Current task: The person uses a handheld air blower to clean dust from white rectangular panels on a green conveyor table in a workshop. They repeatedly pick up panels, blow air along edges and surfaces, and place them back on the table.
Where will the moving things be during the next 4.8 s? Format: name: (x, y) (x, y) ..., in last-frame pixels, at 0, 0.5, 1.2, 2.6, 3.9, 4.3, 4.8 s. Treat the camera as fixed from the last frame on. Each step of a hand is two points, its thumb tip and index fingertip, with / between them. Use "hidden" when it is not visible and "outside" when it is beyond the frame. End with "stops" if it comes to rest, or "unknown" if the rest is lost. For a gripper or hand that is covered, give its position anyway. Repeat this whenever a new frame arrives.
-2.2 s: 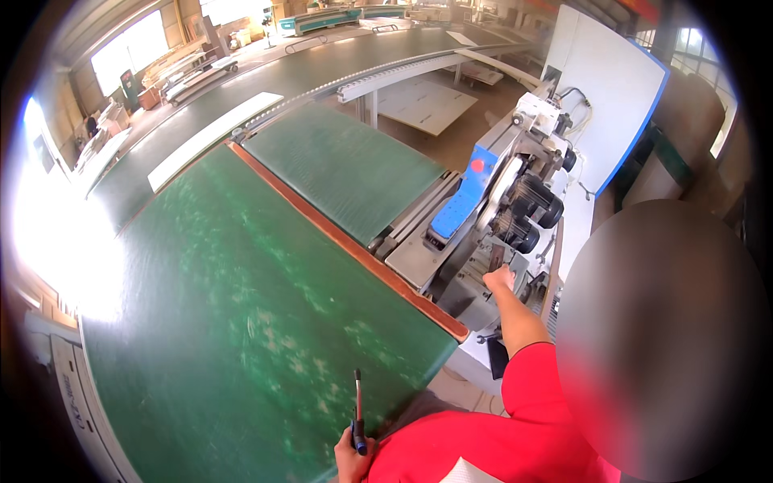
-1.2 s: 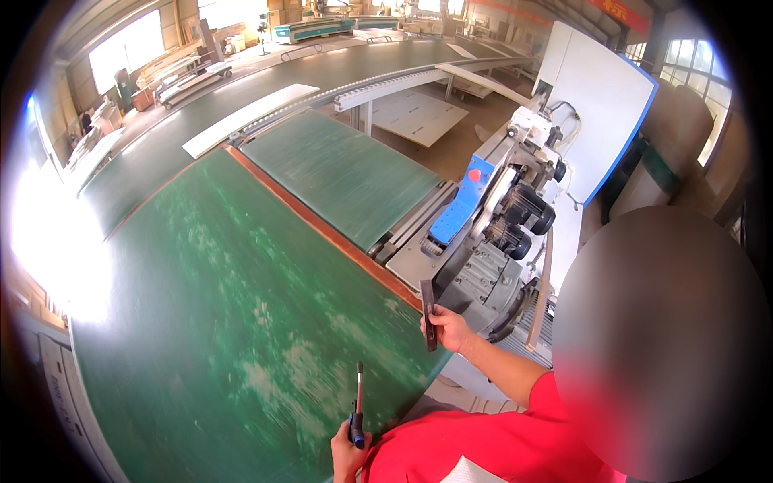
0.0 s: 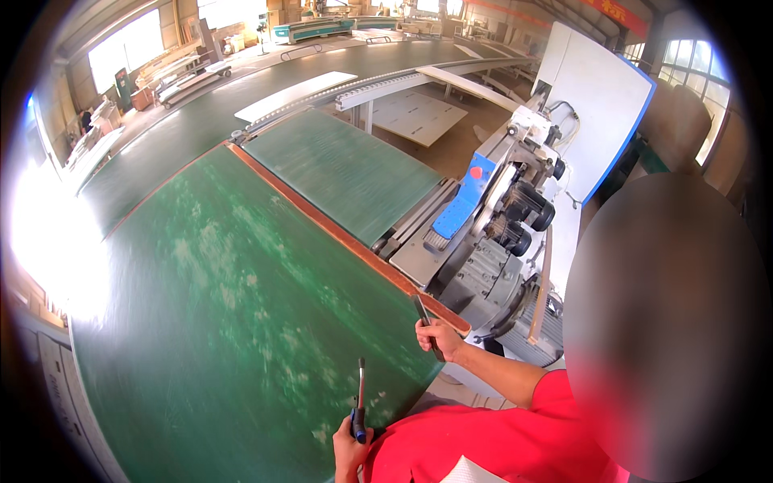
blue and black air blow gun: (359, 418) (360, 420) (356, 429) (362, 425) (388, 382) (396, 365) (395, 355)
flat dark metal scraper: (428, 326) (430, 333) (489, 279) (496, 278) stops
grooved white panel: (469, 87) (469, 87) (469, 87) (469, 87) (469, 87) (469, 87) (383, 141)
left hand: (370, 430)/(358, 417) (371, 431)/(359, 418) (368, 439)/(358, 428) (376, 436)/(362, 424) (401, 390)/(386, 380) (409, 370)/(394, 364) (407, 360)/(391, 352)
right hand: (417, 330)/(421, 330) (418, 334)/(422, 335) (485, 290)/(495, 276) (420, 330)/(422, 309) (388, 305)/(383, 291) (381, 254)/(376, 244) (399, 187)/(400, 177)

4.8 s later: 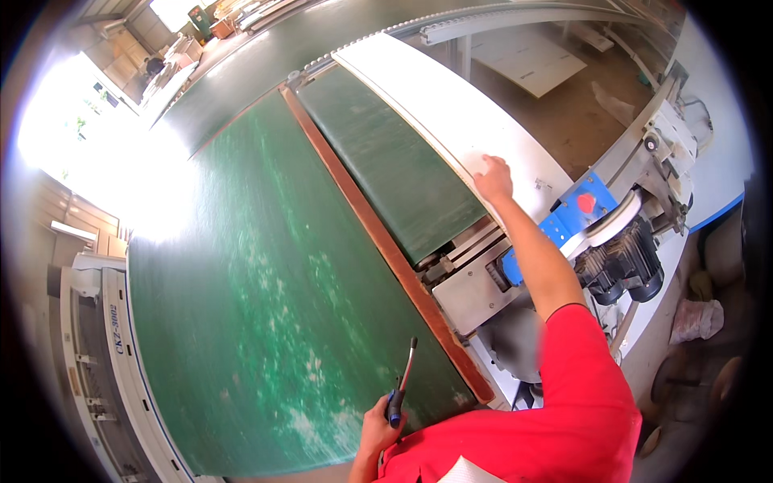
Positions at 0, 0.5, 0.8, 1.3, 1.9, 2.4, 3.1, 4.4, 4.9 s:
blue and black air blow gun: (396, 401) (392, 389) (388, 375) (301, 404) outside (263, 480) outside outside outside
flat dark metal scraper: (561, 334) (561, 334) (561, 334) (561, 334) (561, 334) (561, 334) (553, 331) outside outside
grooved white panel: (453, 121) (410, 162) (360, 211) (231, 322) (158, 195) stops
left hand: (405, 412)/(395, 394) (403, 402)/(393, 391) (400, 393)/(388, 379) (319, 419)/(306, 407) outside/(265, 481) outside/(270, 477) outside outside outside
right hand: (480, 174)/(485, 158) (483, 183)/(492, 166) (439, 228)/(444, 208) (338, 318)/(346, 299) (261, 471)/(256, 458) (281, 438)/(279, 428) (533, 372)/(550, 348) outside outside

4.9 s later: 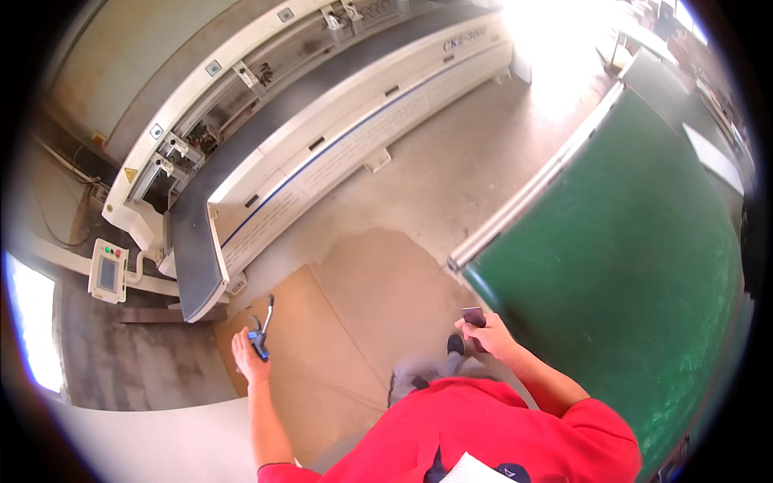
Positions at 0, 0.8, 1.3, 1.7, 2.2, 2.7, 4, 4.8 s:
blue and black air blow gun: (258, 341) (255, 159) (337, 72) (369, 59) (447, 31) hidden (604, 31) (594, 13)
flat dark metal scraper: (476, 327) (411, 177) (435, 97) (471, 68) (518, 65) hidden hidden hidden
left hand: (260, 345)/(246, 329) (251, 160)/(251, 157) (332, 76)/(335, 67) (370, 65)/(361, 57) (448, 35)/(446, 28) (501, 53)/(495, 55) (552, 25)/(547, 27) (567, 8)/(565, 7)
right hand: (464, 325)/(458, 326) (398, 170)/(405, 173) (427, 92)/(431, 94) (464, 64)/(469, 67) (512, 61)/(515, 63) (560, 84)/(561, 87) (601, 30)/(603, 32) (592, 12)/(591, 13)

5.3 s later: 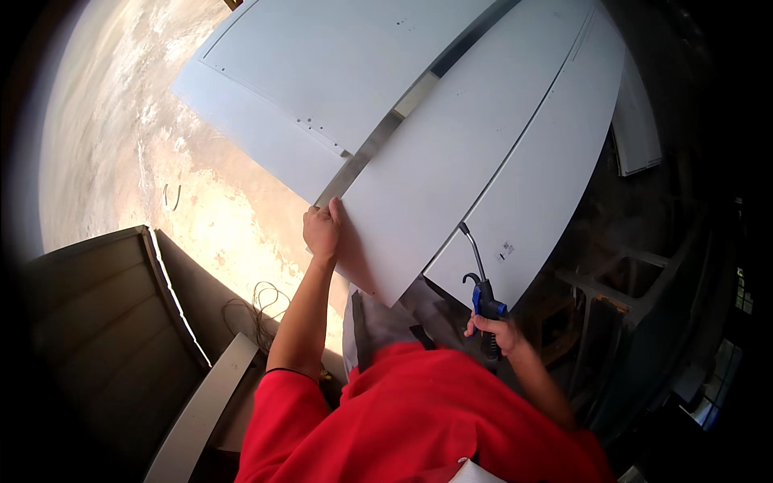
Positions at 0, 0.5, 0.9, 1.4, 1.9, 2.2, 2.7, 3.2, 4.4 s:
blue and black air blow gun: (486, 302) (494, 227) (517, 228) (502, 284) (543, 296) (569, 265) (619, 184) (594, 86) (623, 95)
flat dark metal scraper: hidden hidden hidden hidden hidden hidden (648, 182) (645, 72) (587, 6)
long white panel: (459, 151) (458, 134) (472, 120) (476, 147) (482, 138) (454, 182) stops
left hand: (336, 199)/(332, 213) (335, 201)/(323, 226) (355, 228)/(347, 249) (373, 290)/(366, 303) (476, 328)/(469, 307) (562, 309)/(556, 299) (628, 211)/(624, 210) (614, 97)/(601, 92) (628, 91)/(624, 90)
right hand: (475, 317)/(473, 321) (481, 228)/(478, 229) (507, 231)/(502, 225) (492, 291)/(488, 283) (531, 304)/(527, 303) (573, 280)/(568, 276) (652, 191)/(639, 173) (645, 77)/(641, 64) (590, 6)/(582, 3)

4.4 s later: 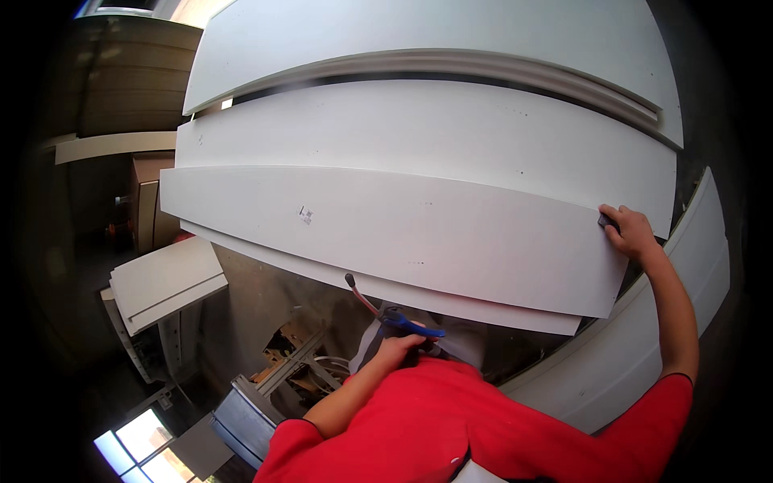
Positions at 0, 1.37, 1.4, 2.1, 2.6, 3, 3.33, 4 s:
blue and black air blow gun: (399, 321) (297, 302) (296, 302) (223, 292) (184, 292) (168, 273) (163, 258) (156, 231)
flat dark metal scraper: (608, 222) (427, 178) (415, 177) (251, 162) (209, 162) (189, 164) (178, 164) (172, 166)
left hand: (420, 337)/(426, 330) (310, 309)/(315, 298) (310, 309)/(315, 298) (230, 290)/(232, 282) (188, 287)/(189, 282) (172, 268)/(173, 264) (166, 254)/(167, 249) (159, 231)/(161, 226)
right hand: (611, 229)/(605, 209) (427, 184)/(424, 172) (418, 183)/(417, 171) (248, 165)/(254, 157) (207, 165)/(211, 157) (186, 166)/(191, 161) (175, 166)/(180, 161) (170, 168)/(175, 164)

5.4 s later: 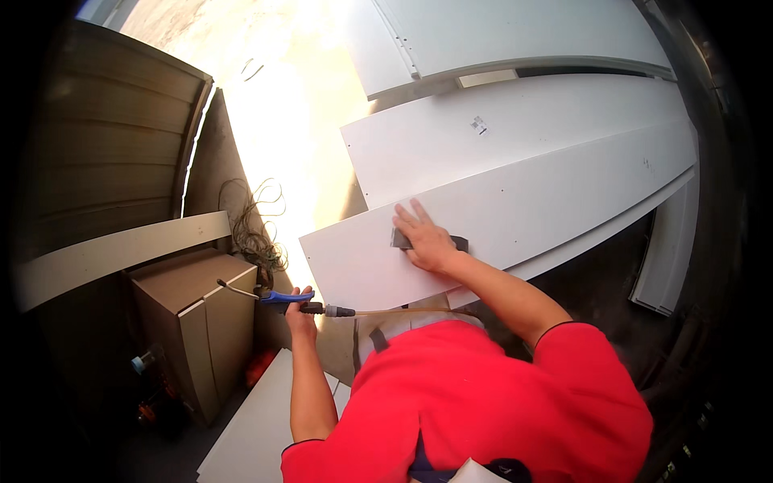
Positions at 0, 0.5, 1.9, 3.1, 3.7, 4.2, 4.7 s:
blue and black air blow gun: (284, 299) (312, 273) (185, 312) (188, 282) (180, 293) (229, 286) (256, 285)
flat dark metal scraper: (428, 242) (530, 255) (620, 255) (584, 290) (561, 283) (542, 283) (535, 289)
long white panel: (513, 215) (519, 208) (491, 223) (469, 235) (462, 224) (470, 230) (479, 236)
left hand: (298, 296)/(296, 287) (325, 273)/(330, 267) (214, 306)/(217, 275) (186, 286)/(200, 259) (197, 295)/(215, 269) (237, 287)/(251, 272) (264, 288)/(268, 284)
right hand: (411, 248)/(397, 219) (522, 250)/(526, 250) (646, 210)/(637, 216) (594, 268)/(595, 274) (575, 260)/(573, 261) (553, 261)/(554, 267) (541, 270)/(543, 275)

